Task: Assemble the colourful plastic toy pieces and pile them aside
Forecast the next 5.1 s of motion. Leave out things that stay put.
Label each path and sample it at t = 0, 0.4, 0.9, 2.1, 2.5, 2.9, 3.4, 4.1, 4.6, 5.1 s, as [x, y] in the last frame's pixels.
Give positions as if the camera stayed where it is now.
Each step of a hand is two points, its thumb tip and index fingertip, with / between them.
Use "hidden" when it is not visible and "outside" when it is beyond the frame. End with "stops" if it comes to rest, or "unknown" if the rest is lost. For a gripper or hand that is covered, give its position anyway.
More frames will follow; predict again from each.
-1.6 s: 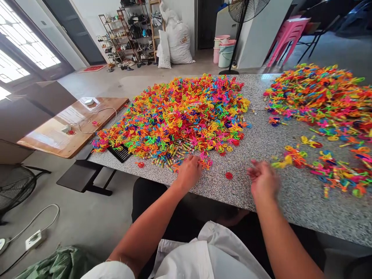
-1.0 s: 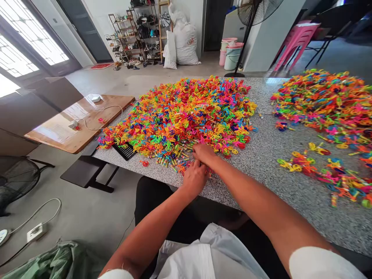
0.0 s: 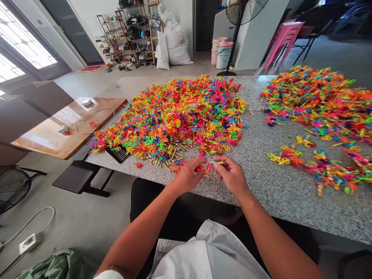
pink and orange plastic toy piece: [206, 167] [205, 175] [205, 177] hidden hidden hidden hidden hidden hidden hidden
striped toy stick: [219, 163] [215, 175] [215, 180] hidden hidden hidden hidden hidden hidden hidden
pink and yellow plastic toy piece: hidden hidden hidden [202, 156] [182, 161] [181, 165] [195, 169] [195, 172] stops
green striped toy stick: hidden hidden hidden hidden [188, 147] [193, 154] [201, 166] [203, 172] stops
left hand: [204, 171]/[207, 163] [206, 181]/[210, 170] [208, 182]/[209, 172] [202, 161]/[201, 158] [182, 161]/[179, 162] [181, 165]/[176, 165] [197, 171]/[196, 172] [198, 172]/[194, 175] stops
right hand: [214, 165]/[213, 162] [212, 171]/[213, 173] [213, 174]/[212, 175] [216, 157]/[214, 157] [188, 149]/[187, 149] [185, 149]/[185, 148] [201, 166]/[202, 165] [204, 172]/[204, 170] stops

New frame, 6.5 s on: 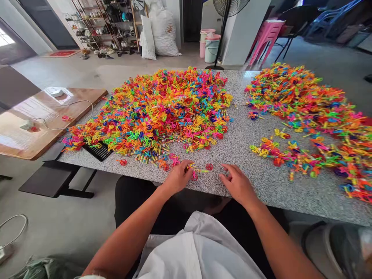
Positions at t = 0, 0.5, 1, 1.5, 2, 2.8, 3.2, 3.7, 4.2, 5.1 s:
pink and yellow plastic toy piece: [192, 171] [191, 172] [191, 175] [191, 174] [192, 178] [191, 180] [192, 180] [192, 180] [193, 181] [190, 173]
green striped toy stick: [201, 170] [200, 173] [201, 178] [202, 177] [204, 182] [202, 183] [203, 185] hidden hidden hidden
small red plastic disc: [209, 167] [209, 167] [202, 166] [199, 167] [194, 173] [193, 173] [193, 175] [194, 174] [194, 176] [191, 173]
left hand: [191, 169]/[193, 165] [191, 169]/[194, 165] [192, 172]/[195, 169] [193, 173]/[196, 167] [195, 175]/[200, 171] [195, 175]/[200, 171] [195, 176]/[200, 172] [195, 177]/[201, 172] [195, 178]/[199, 175] [197, 176]/[198, 169]
right hand: [222, 173]/[221, 165] [210, 166]/[208, 166] [202, 169]/[204, 168] [203, 170]/[204, 170] [200, 175]/[200, 174] [201, 175]/[200, 175] [201, 178]/[199, 177] [202, 177]/[198, 178] [201, 178]/[201, 184] [204, 177]/[196, 172]

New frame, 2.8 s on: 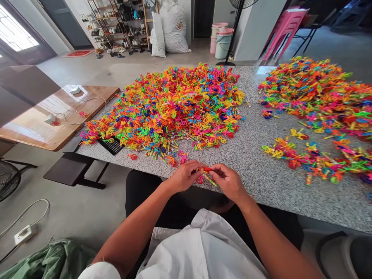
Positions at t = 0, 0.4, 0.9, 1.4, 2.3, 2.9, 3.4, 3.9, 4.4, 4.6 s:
pink and yellow plastic toy piece: [201, 176] [202, 177] [203, 176] [204, 178] [202, 169] [204, 175] [203, 177] [204, 179] [231, 162] [267, 147]
green striped toy stick: [211, 181] [211, 182] hidden hidden hidden hidden hidden hidden [238, 158] hidden
left hand: [204, 173]/[209, 169] [204, 174]/[209, 170] [204, 174]/[210, 170] [204, 175]/[208, 173] [206, 173]/[208, 166] [205, 180]/[208, 176] [205, 177]/[206, 174] [206, 172]/[204, 176] [186, 159]/[185, 155] [187, 161]/[181, 159]
right hand: [210, 173]/[209, 172] [210, 175]/[208, 175] [212, 175]/[207, 176] [210, 176]/[210, 182] [213, 174]/[205, 169] [211, 178]/[207, 181] [210, 176]/[206, 175] [208, 175]/[206, 177] [241, 160]/[238, 159] [278, 145]/[275, 145]

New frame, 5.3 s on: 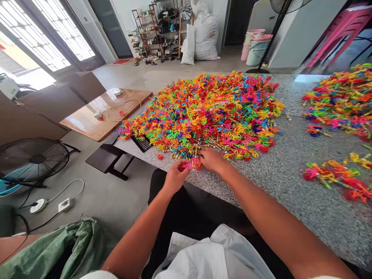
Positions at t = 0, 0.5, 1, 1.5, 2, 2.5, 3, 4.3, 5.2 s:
pink plastic toy piece: [192, 164] [192, 164] [212, 168] [219, 170] [219, 172] [222, 174] [226, 179] hidden hidden
striped toy stick: hidden [202, 155] [226, 167] [225, 172] [225, 175] [227, 176] [231, 180] hidden hidden
orange and blue plastic toy piece: hidden hidden hidden hidden hidden hidden hidden [196, 162] [212, 168]
left hand: [192, 167]/[189, 165] [193, 164]/[190, 165] [212, 168]/[208, 169] [219, 170]/[214, 172] [219, 172]/[214, 174] [222, 174]/[217, 176] [227, 178]/[221, 182] [195, 168]/[195, 162] [212, 169]/[208, 168]
right hand: [201, 157]/[200, 157] [206, 161]/[205, 158] [227, 168]/[226, 167] [223, 179]/[222, 175] [227, 177]/[224, 175] [229, 178]/[226, 175] [232, 183]/[229, 180] [200, 156]/[198, 156] [220, 175]/[218, 174]

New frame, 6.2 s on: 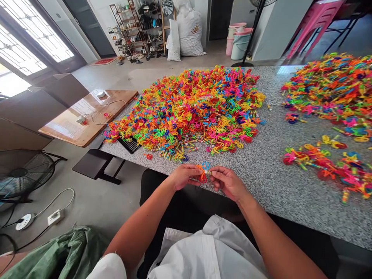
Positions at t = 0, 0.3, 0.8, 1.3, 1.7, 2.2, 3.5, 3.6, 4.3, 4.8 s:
orange and blue plastic toy piece: [203, 171] [205, 173] [241, 164] hidden hidden hidden hidden hidden hidden hidden
yellow and navy plastic toy piece: hidden hidden hidden [184, 157] [179, 159] [197, 162] [278, 150] hidden hidden hidden
striped toy stick: hidden hidden hidden hidden [197, 153] [210, 163] hidden hidden hidden hidden
left hand: [205, 172]/[203, 174] [207, 172]/[205, 176] [197, 163]/[197, 161] [182, 161]/[180, 163] [183, 158]/[180, 160] [199, 163]/[196, 166] [183, 156]/[182, 150] [176, 155]/[175, 148] [189, 154]/[193, 150] [217, 155]/[217, 154]
right hand: [212, 173]/[210, 172] [213, 175]/[212, 175] [252, 169]/[252, 171] [194, 153]/[191, 150] [195, 154]/[196, 156] [208, 164]/[208, 163] [283, 158]/[277, 162] [285, 155]/[277, 160] [205, 159]/[204, 159] [234, 166]/[235, 166]

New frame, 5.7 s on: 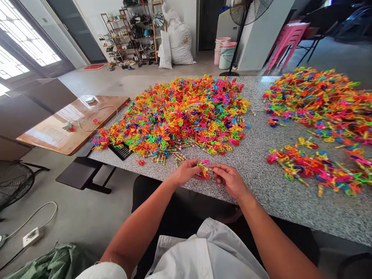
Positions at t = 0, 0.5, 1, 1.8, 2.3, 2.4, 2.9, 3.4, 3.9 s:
pink, green and yellow plastic toy piece: [205, 168] [206, 171] [220, 167] hidden hidden hidden hidden hidden hidden
striped toy stick: [213, 170] [214, 172] [229, 170] hidden hidden hidden hidden hidden hidden
yellow and magenta plastic toy piece: hidden hidden hidden [209, 157] [209, 155] [210, 157] [214, 158] [213, 165] [213, 168]
striped toy stick: hidden hidden hidden hidden hidden [199, 170] [226, 168] [222, 167] [221, 170]
left hand: [207, 169]/[205, 169] [209, 172]/[204, 174] [209, 164]/[210, 162] [195, 165]/[199, 160] [198, 152]/[199, 151] [208, 154]/[205, 156] [214, 162]/[212, 158] [214, 165]/[213, 163] [215, 169]/[214, 166]
right hand: [214, 169]/[211, 169] [214, 172]/[211, 171] [230, 169]/[228, 169] [215, 154]/[212, 153] [201, 167]/[201, 167] [203, 173]/[202, 173] [227, 171]/[229, 172] [223, 168]/[221, 167] [224, 170]/[220, 168]

